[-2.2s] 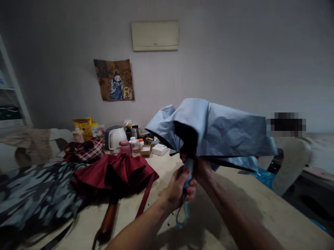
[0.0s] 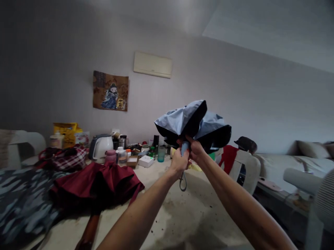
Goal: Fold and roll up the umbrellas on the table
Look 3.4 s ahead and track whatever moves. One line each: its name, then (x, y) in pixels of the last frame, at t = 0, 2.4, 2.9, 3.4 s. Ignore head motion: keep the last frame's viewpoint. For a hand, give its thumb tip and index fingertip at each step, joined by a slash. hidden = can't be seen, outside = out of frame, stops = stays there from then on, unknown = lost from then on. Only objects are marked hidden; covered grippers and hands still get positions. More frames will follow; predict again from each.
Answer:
light blue folding umbrella: (190, 128) (153, 154) (154, 154) (160, 160)
left hand: (191, 147)/(187, 151) (152, 172)/(153, 169) (152, 168)/(153, 167) (162, 176)/(158, 174)
right hand: (184, 133)/(184, 138) (158, 176)/(158, 174) (169, 171)/(164, 169) (155, 191)/(154, 187)

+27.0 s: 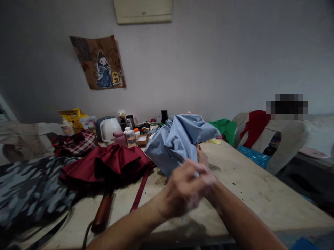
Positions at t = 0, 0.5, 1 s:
left hand: (211, 189)/(216, 183) (164, 138)/(164, 142) (162, 149)/(165, 146)

